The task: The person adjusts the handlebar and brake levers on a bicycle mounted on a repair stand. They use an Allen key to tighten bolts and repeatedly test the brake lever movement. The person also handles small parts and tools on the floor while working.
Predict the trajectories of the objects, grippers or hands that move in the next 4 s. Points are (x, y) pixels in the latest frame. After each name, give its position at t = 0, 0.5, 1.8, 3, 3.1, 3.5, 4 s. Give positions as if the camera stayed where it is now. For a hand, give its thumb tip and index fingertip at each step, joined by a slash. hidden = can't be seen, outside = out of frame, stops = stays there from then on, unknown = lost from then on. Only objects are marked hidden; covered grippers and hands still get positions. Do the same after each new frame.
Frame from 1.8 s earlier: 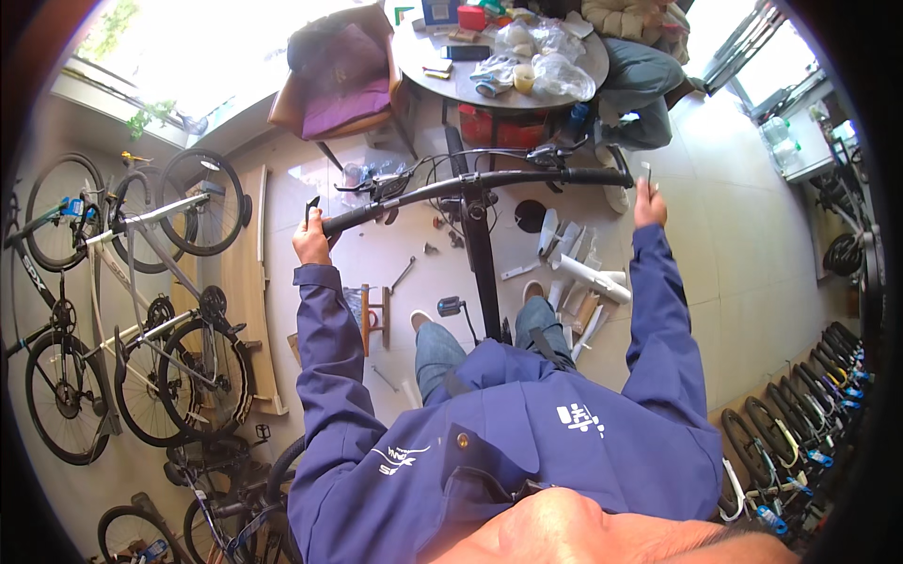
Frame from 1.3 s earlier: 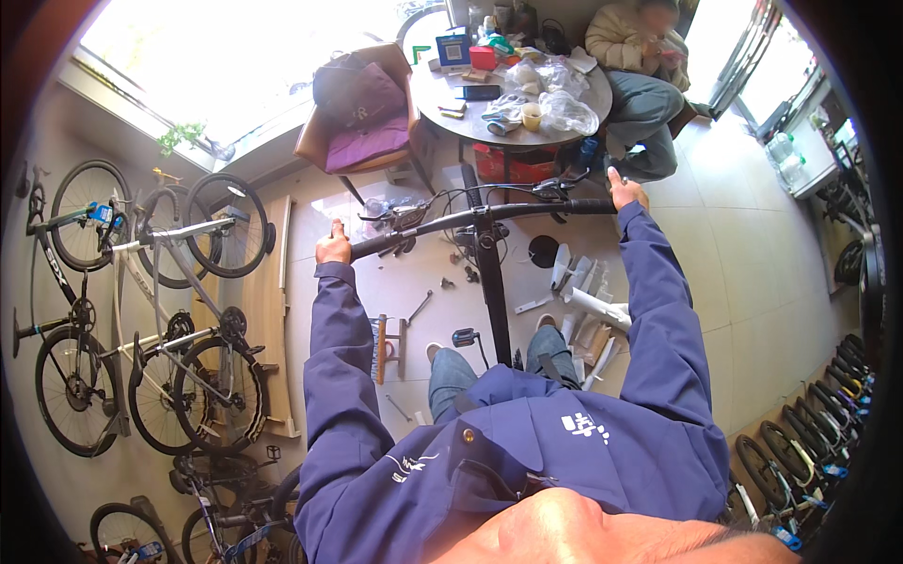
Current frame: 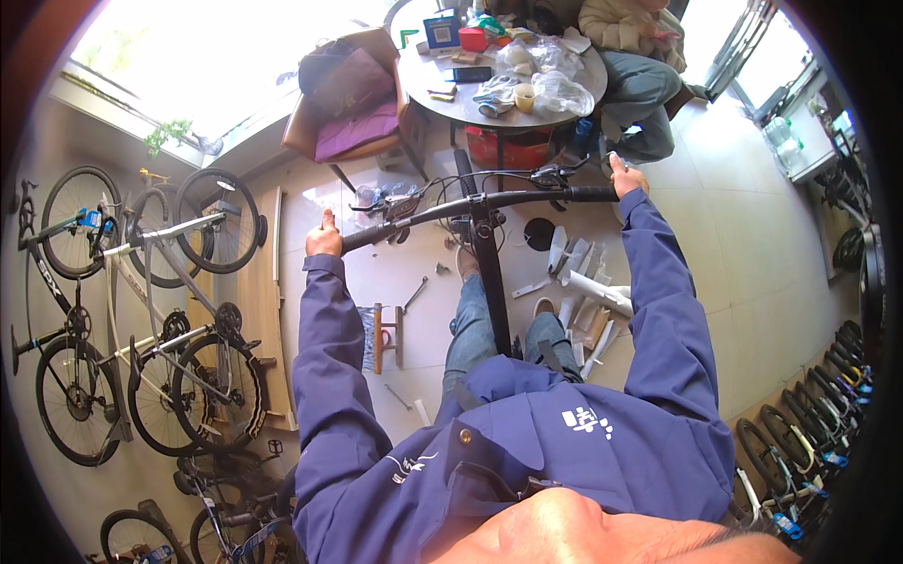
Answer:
long silver Allen key: hidden hidden (513, 246) (519, 279) (519, 279) (519, 274) (513, 265)
dark L-shaped Allen key: hidden hidden (509, 278) (345, 200) (343, 199) (345, 202) (338, 205)
white cigarette: (615, 159) (622, 171) (533, 230) hidden hidden (366, 222) (363, 227)
left hand: (328, 207)/(336, 234) (330, 203)/(336, 230) (507, 274)/(509, 265) (361, 219)/(364, 217) (362, 220)/(364, 219) (363, 223)/(364, 222) (358, 227)/(360, 226)
right hand: (611, 153)/(614, 178) (616, 163)/(615, 189) (515, 235)/(501, 240) (508, 233)/(504, 247) stops

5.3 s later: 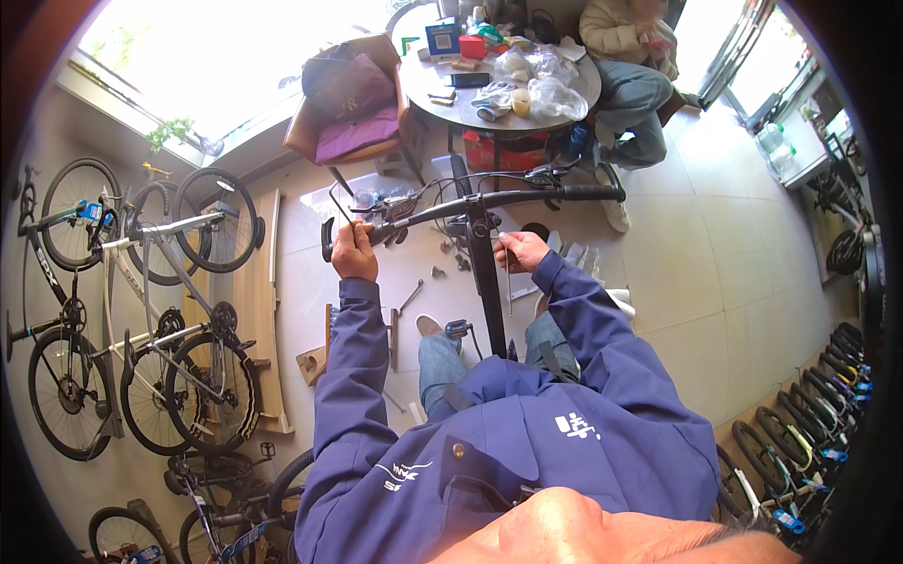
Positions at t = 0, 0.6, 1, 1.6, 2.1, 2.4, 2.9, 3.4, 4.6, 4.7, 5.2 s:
long silver Allen key: (508, 274) (507, 278) (508, 277) (510, 277) (500, 267) (494, 286) (486, 285) (502, 246) (509, 267) (506, 262) (503, 249)
dark L-shaped Allen key: (340, 204) (339, 203) (339, 202) (341, 203) (341, 204) (367, 232) (472, 292) (456, 286) (349, 212) (349, 209) (384, 224)
white cigarette: (363, 226) (362, 224) (362, 223) (364, 224) (363, 225) (402, 242) (481, 303) hidden (365, 221) (366, 219) (395, 230)
left hand: (358, 225)/(360, 224) (358, 225)/(360, 225) (358, 225)/(360, 224) (359, 225)/(361, 223) (360, 224)/(361, 222) (393, 245)/(402, 245) (485, 304)/(485, 304) (480, 311)/(472, 303) (375, 232)/(372, 217) (369, 231)/(366, 216) (390, 239)/(395, 226)
right hand: (499, 233)/(493, 248) (499, 234)/(493, 248) (497, 233)/(493, 248) (497, 233)/(494, 248) (495, 236)/(489, 243) (498, 249)/(489, 257) (496, 273)/(494, 264) (503, 233)/(500, 247) (509, 299)/(509, 304) (505, 292)/(507, 293) (501, 247)/(501, 249)

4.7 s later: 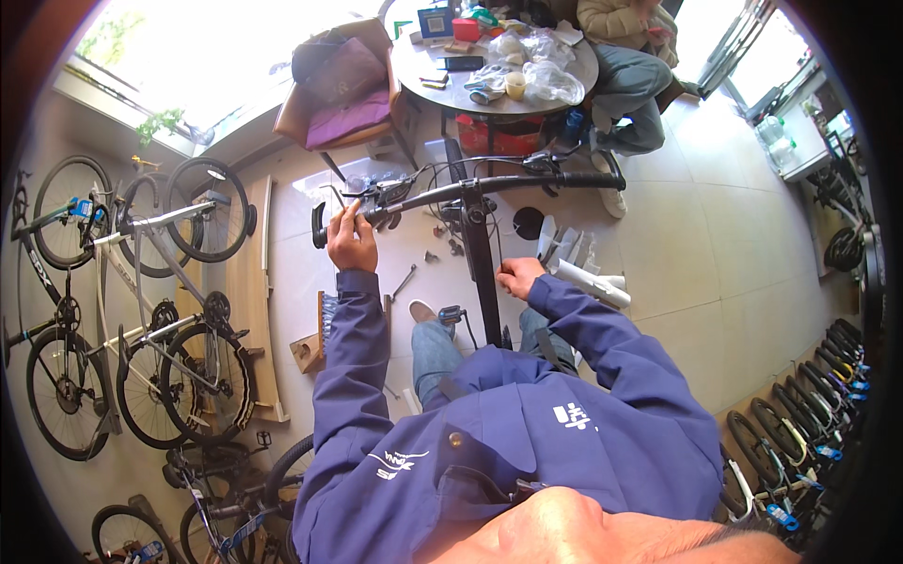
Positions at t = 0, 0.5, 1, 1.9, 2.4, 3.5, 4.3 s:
long silver Allen key: (499, 248) (496, 235) (467, 256) (466, 257) (465, 257) (464, 259) (469, 253)
dark L-shaped Allen key: (337, 196) (373, 211) hidden hidden hidden hidden hidden
white cigarette: (354, 206) (384, 216) (468, 235) (459, 234) stops
left hand: (358, 218)/(355, 202) (379, 226)/(384, 213) (463, 240)/(460, 234) (461, 234)/(460, 231) stops
right hand: (499, 279)/(500, 280) (494, 232)/(494, 235) (464, 256)/(471, 255) (460, 251)/(467, 252) (459, 250)/(466, 253) (464, 276)/(461, 280) (476, 278)/(479, 261)

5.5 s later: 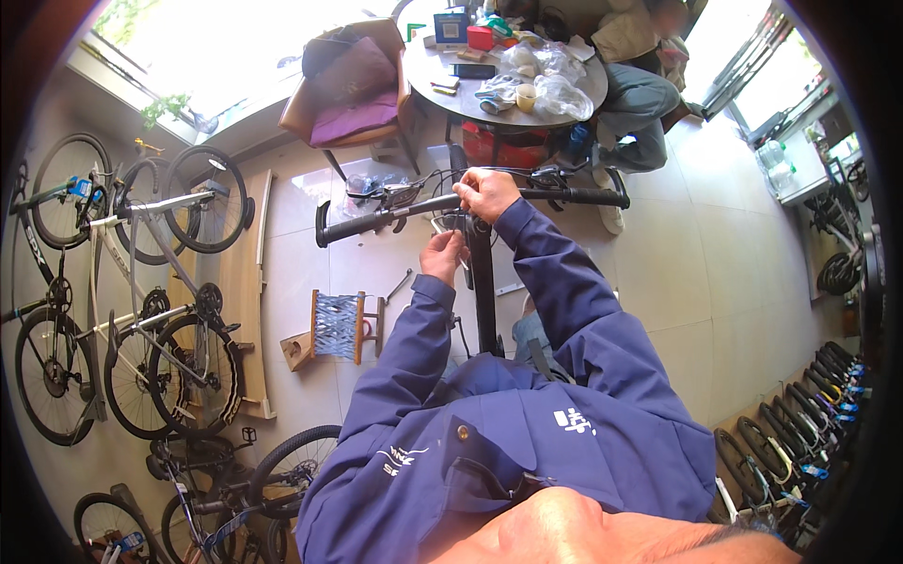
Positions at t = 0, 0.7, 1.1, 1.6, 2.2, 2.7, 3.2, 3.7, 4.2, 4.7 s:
long silver Allen key: (459, 183) (644, 163) (618, 161) hidden hidden hidden hidden hidden hidden hidden
white cigarette: hidden (276, 244) (316, 210) (322, 208) (324, 212) (322, 211) (320, 214) (312, 218) hidden hidden
left hand: (457, 233)/(458, 233) (293, 241)/(297, 233) (323, 200)/(330, 224) (330, 196)/(334, 218) (333, 197)/(338, 220) (331, 198)/(338, 220) (328, 200)/(334, 221) (319, 205)/(325, 225) (321, 197)/(317, 227) (319, 194)/(317, 224)
right hand: (456, 189)/(462, 194) (617, 168)/(622, 166) (604, 167)/(610, 182) (609, 168)/(614, 182) (614, 172)/(617, 186) (612, 174)/(616, 187) (611, 171)/(615, 183) (602, 169)/(610, 180) (600, 162)/(605, 181) (603, 161)/(607, 180)

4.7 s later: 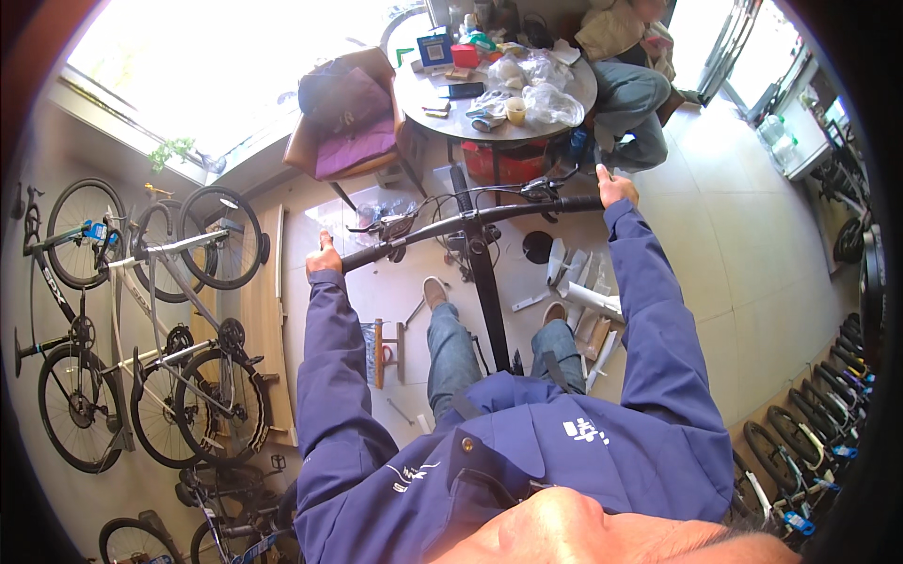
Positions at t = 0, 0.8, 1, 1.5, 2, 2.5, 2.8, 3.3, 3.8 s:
long silver Allen key: hidden hidden hidden hidden hidden hidden hidden (616, 168) (540, 273)
left hand: (324, 228)/(326, 257) (327, 233)/(324, 237) (326, 234)/(322, 234) (326, 224)/(328, 246) (328, 225)/(324, 221) (325, 229)/(325, 247) (322, 230)/(324, 244) (313, 238)/(331, 258) (409, 306)/(409, 297)
right hand: (598, 164)/(606, 183) (599, 167)/(607, 186) (600, 168)/(607, 187) (603, 173)/(609, 193) (607, 180)/(609, 202) (597, 170)/(605, 188) (597, 169)/(600, 188) (614, 173)/(616, 175) (537, 279)/(527, 274)

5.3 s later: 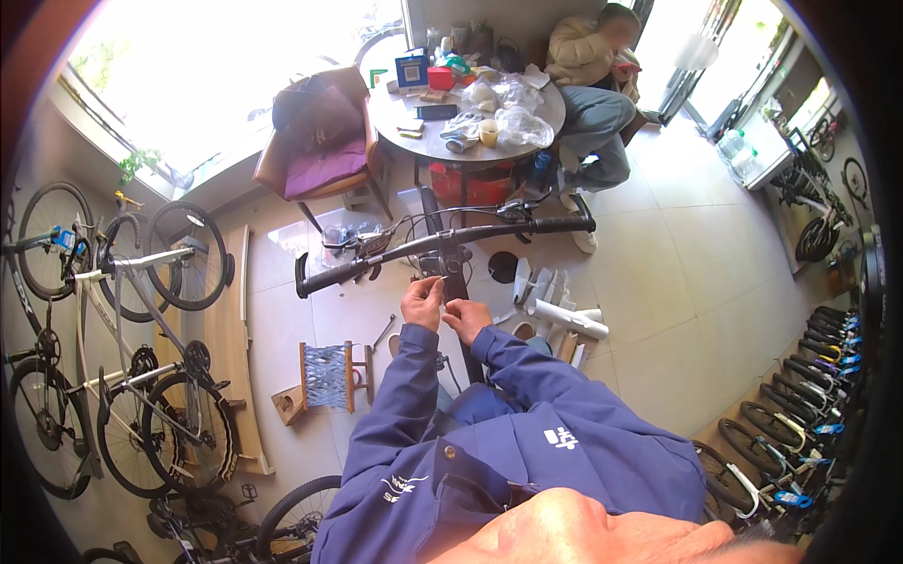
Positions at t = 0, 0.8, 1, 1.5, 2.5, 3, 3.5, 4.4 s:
long silver Allen key: (443, 298) (439, 299) (435, 301) (482, 310) (485, 302) (479, 295) (473, 285) (588, 179)
dark L-shaped Allen key: hidden hidden (414, 289) (408, 325) (391, 353) (397, 355) (384, 356) (308, 293)
white cigarette: (437, 282) (424, 299) (421, 304) (412, 316) hidden hidden hidden (301, 260)
left hand: (439, 281)/(437, 278) (433, 273)/(440, 273) (426, 286)/(427, 286) (415, 319)/(413, 312) (409, 353)/(410, 350) (415, 355)/(417, 351) (405, 356)/(407, 352) (290, 255)/(305, 269)
right hand: (443, 317)/(447, 308) (433, 287)/(430, 291) (434, 311)/(434, 297) (477, 299)/(475, 296) (478, 282)/(477, 286) (474, 288)/(474, 289) (468, 293)/(469, 288) (594, 195)/(594, 190)

